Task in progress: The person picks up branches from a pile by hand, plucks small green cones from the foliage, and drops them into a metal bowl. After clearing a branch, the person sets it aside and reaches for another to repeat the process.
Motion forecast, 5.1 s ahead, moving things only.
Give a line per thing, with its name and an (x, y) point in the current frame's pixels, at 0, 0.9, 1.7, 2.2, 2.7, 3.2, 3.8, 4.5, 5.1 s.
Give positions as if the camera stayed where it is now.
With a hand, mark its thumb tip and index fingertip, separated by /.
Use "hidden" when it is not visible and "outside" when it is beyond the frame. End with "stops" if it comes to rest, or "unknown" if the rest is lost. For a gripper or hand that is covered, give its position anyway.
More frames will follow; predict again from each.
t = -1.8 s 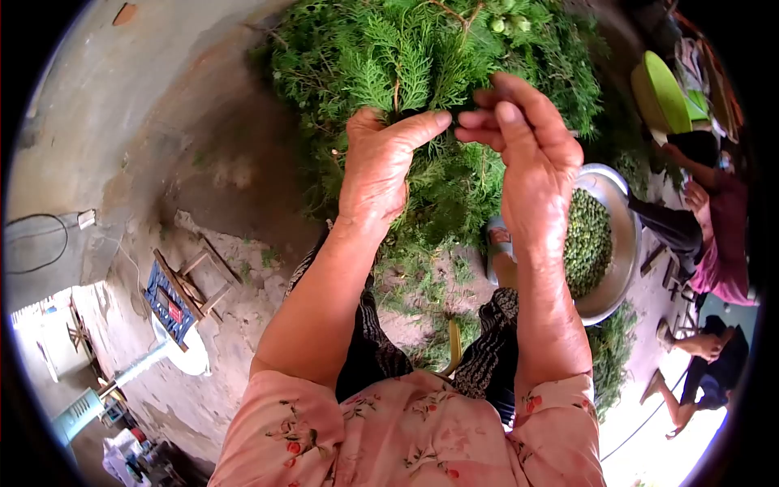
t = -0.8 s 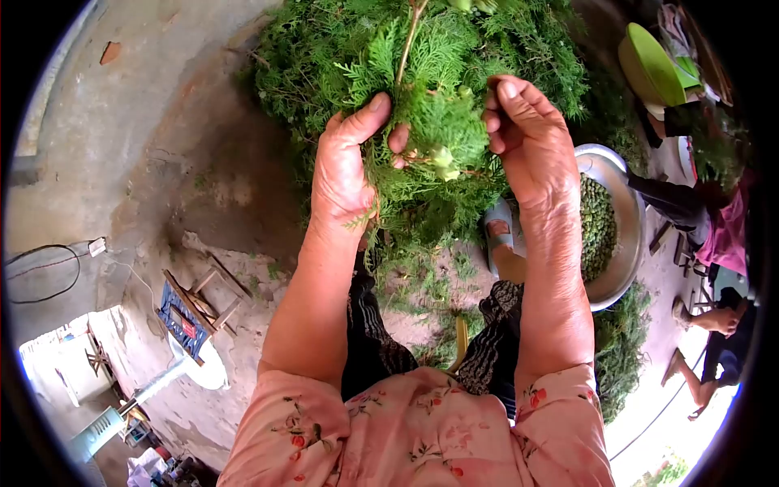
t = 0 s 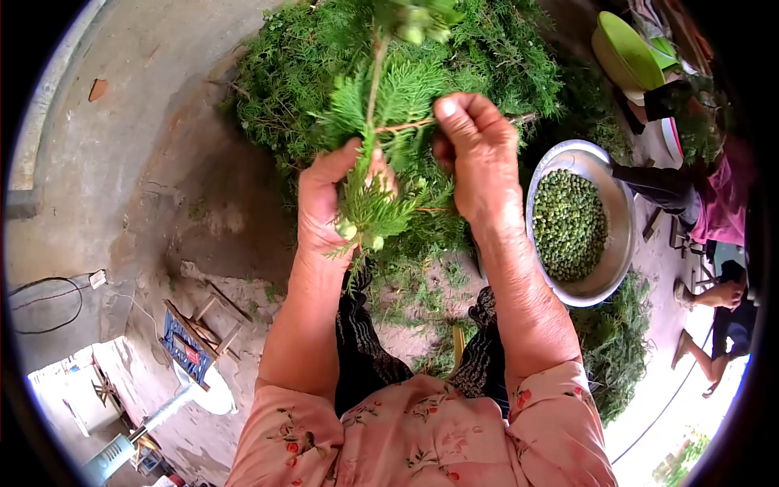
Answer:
green cypress branch with cones: (383, 122) (357, 128) (386, 139) (355, 149) (394, 136) (412, 152) (372, 149) (324, 132) (357, 141)
left hand: (351, 141)/(374, 140) (347, 125)/(353, 122) (367, 134)/(371, 141) (296, 127)/(321, 134) (336, 121)/(361, 130) (365, 119)/(378, 134) (331, 122)/(348, 134) (280, 134)/(289, 147) (304, 155)/(330, 157)
right hand: (436, 103)/(434, 114) (392, 156)/(399, 127) (517, 114)/(509, 124) (617, 208)/(619, 214) (581, 133)/(540, 128) (482, 136)/(460, 151) (416, 217)/(437, 243) (569, 148)/(561, 156) (583, 195)/(569, 191)

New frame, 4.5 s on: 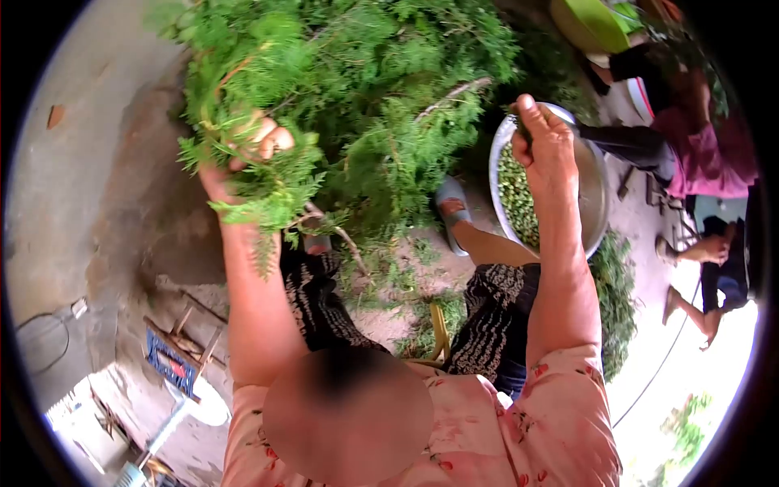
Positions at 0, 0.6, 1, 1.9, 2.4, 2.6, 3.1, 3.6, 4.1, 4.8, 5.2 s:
green cypress branch with cones: (250, 116) (277, 117) (278, 194) (282, 400) (340, 357) (341, 374) (316, 369) (323, 367) (322, 363) (319, 352) (317, 341)
left hand: (206, 124)/(217, 137) (224, 140)/(253, 139) (222, 249)/(291, 274) (379, 456)/(344, 453) (400, 375)/(397, 363) (408, 388)/(408, 376) (407, 388)/(408, 385) (418, 390)/(416, 383) (416, 390)/(418, 381) (351, 367)/(336, 360) (350, 352)/(334, 326)
right hand: (522, 101)/(515, 112) (545, 151)/(530, 149) (371, 341)/(366, 304) (425, 411)/(399, 407) (431, 418)/(434, 399) (441, 409)/(467, 370) (388, 382)/(402, 371) (410, 359)/(418, 373) (453, 332)/(443, 328) (381, 376)/(380, 364) (382, 374)/(383, 364)

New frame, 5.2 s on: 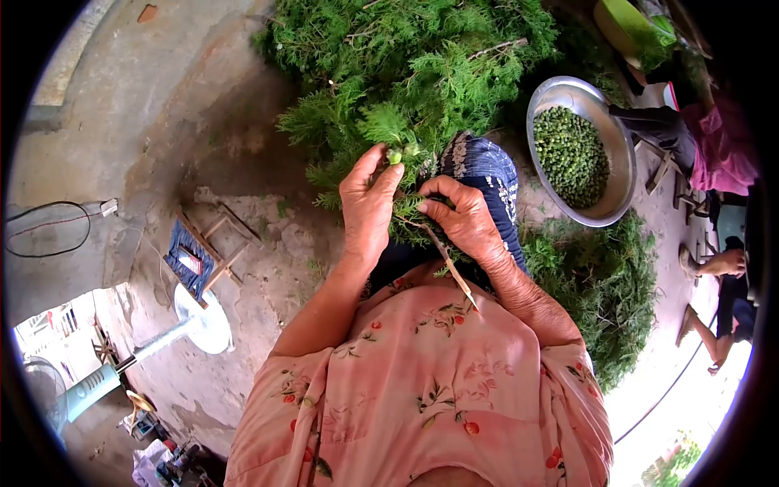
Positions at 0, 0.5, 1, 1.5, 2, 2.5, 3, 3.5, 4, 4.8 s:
green cypress branch with cones: (371, 152) (375, 147) (379, 146) (400, 144) (431, 148) (427, 143) (421, 143) (425, 112) (435, 100) (432, 118)
left hand: (400, 164)/(390, 144) (424, 169)/(415, 153) (430, 176)/(423, 164) (442, 186)/(437, 175) (474, 191)/(466, 174) (470, 195)/(461, 177) (472, 199)/(467, 184) (439, 169)/(427, 159) (356, 77)/(340, 57) (417, 93)/(400, 75)
right hand: (421, 207)/(424, 195) (424, 170)/(441, 144) (435, 159)/(440, 157) (549, 143)/(537, 146) (620, 166)/(631, 173) (620, 173)/(633, 173) (450, 121)/(466, 128) (428, 95)/(433, 96) (440, 68)/(442, 60) (435, 75)/(415, 92)

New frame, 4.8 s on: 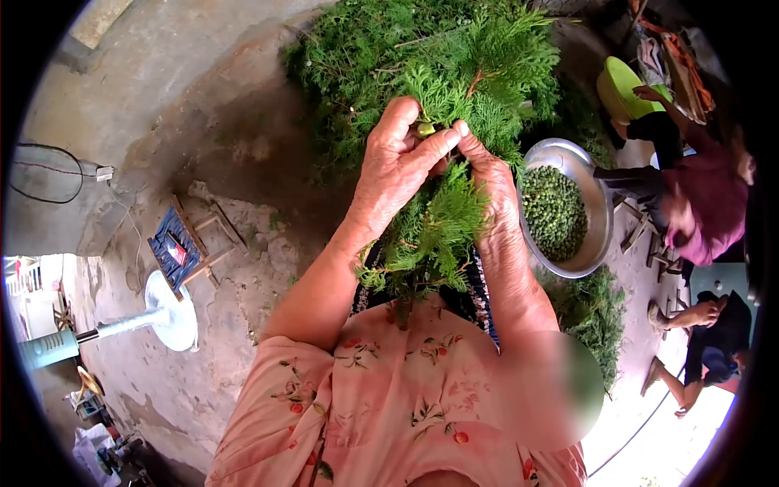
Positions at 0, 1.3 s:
left hand: (452, 136)/(441, 119) (410, 165)/(426, 178)
right hand: (465, 125)/(444, 135) (473, 119)/(458, 166)

